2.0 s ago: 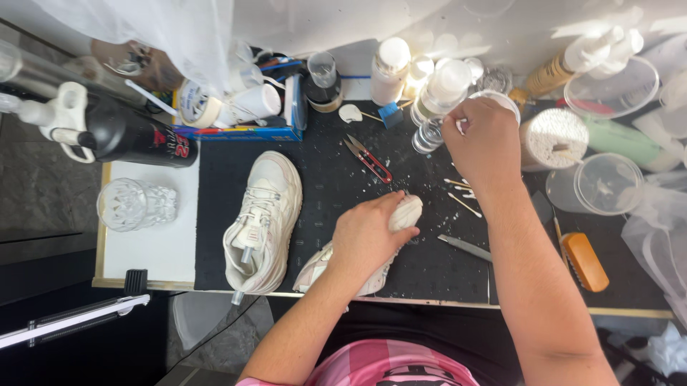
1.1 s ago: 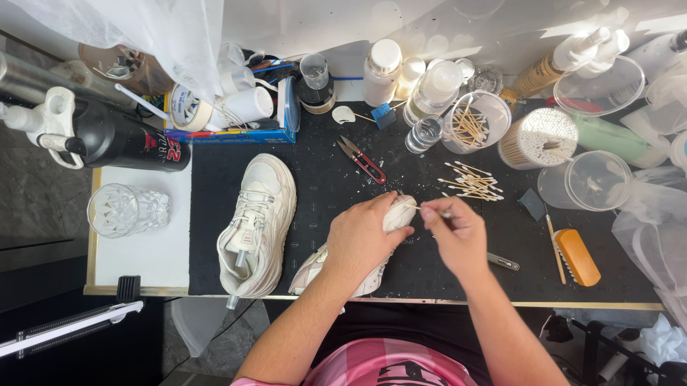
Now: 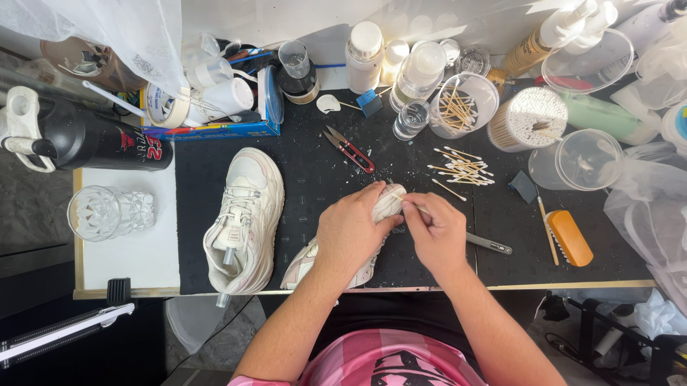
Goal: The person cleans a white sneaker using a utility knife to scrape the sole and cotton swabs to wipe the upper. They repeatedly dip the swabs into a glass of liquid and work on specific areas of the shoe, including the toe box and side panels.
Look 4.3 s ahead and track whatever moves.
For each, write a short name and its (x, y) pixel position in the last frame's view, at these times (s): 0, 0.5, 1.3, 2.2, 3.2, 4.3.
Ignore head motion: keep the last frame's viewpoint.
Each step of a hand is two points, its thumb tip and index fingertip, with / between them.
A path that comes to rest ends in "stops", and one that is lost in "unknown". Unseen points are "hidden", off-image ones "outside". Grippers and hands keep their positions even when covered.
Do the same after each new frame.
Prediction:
wooden cotton swab: (413, 206) (406, 197) (409, 193) stops
right hand: (407, 205)/(406, 199) (403, 199)/(403, 195) (408, 195)/(407, 189) (409, 197)/(407, 190) (405, 197)/(403, 191) (409, 192)/(407, 186)

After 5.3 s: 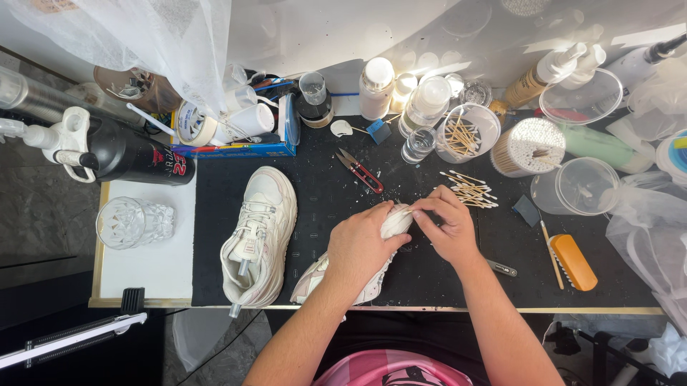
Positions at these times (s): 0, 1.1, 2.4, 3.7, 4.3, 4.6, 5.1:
right hand: (414, 214)/(412, 206) (411, 218)/(409, 211) (417, 214)/(414, 208) (411, 215)/(410, 209) (482, 149)/(491, 129) (450, 212)/(454, 200) (454, 211)/(455, 209)

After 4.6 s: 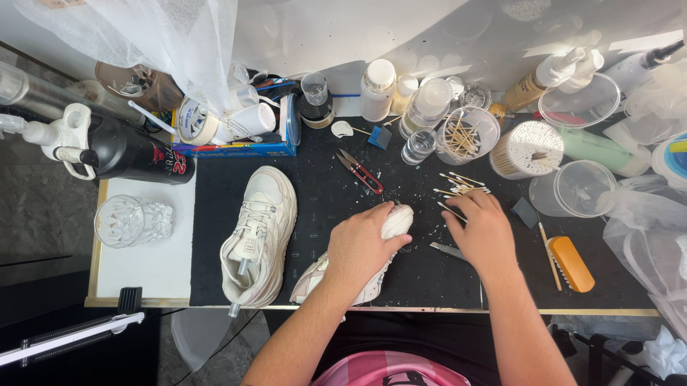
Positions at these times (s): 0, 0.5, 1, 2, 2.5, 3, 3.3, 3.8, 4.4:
wooden cotton swab: (452, 211) (446, 209) (471, 167) (443, 138) (450, 201) (429, 221) (429, 220) (427, 220) (488, 178)
right hand: (447, 213)/(452, 201) (452, 212)/(452, 210) (471, 168)/(474, 160) (438, 141)/(440, 140) (450, 204)/(454, 199) (422, 223)/(431, 221) (422, 221)/(430, 221) (419, 222)/(428, 223) (482, 177)/(487, 179)

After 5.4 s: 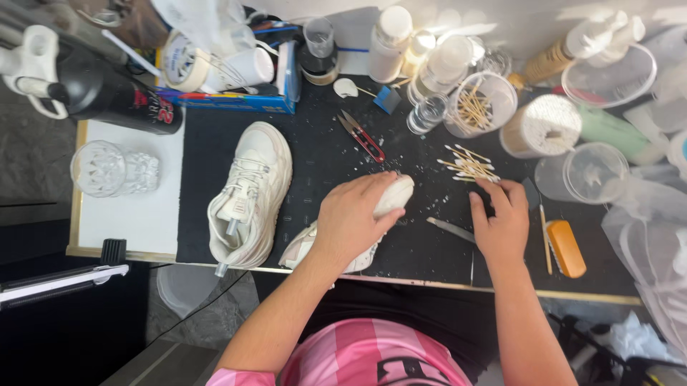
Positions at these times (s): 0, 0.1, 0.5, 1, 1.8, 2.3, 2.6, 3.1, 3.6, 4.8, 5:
wooden cotton swab: hidden hidden hidden (465, 195) (442, 104) (450, 101) (456, 109) (454, 111) (442, 107) (425, 181) (422, 181)
left hand: (401, 213)/(392, 173) (390, 223)/(379, 176) (394, 227)/(379, 173) (422, 183)/(406, 181) (432, 183)/(418, 181) (379, 201)/(372, 186) (390, 243)/(392, 177) (390, 243)/(391, 179) (390, 243)/(387, 177) (398, 210)/(376, 162) (399, 210)/(376, 161)
right hand: (473, 195)/(479, 180) (472, 196)/(480, 181) (475, 195)/(481, 191) (475, 201)/(477, 198) (451, 102)/(455, 102) (451, 102)/(454, 101) (461, 114)/(464, 112) (458, 115)/(460, 111) (448, 105)/(453, 105) (414, 178)/(413, 173) (410, 178)/(411, 174)

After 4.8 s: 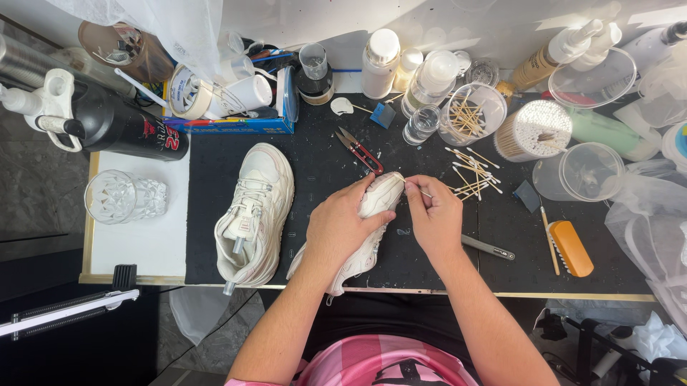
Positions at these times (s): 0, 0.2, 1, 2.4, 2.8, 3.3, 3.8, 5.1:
wooden cotton swab: (419, 190) (416, 190) (408, 176) (405, 174) stops
right hand: (408, 188)/(407, 183) (405, 188)/(405, 185) (407, 181)/(405, 177) (403, 178)/(401, 175) (402, 175)/(401, 171) (403, 174)/(401, 170) (401, 175)/(400, 172) (400, 178)/(399, 176)

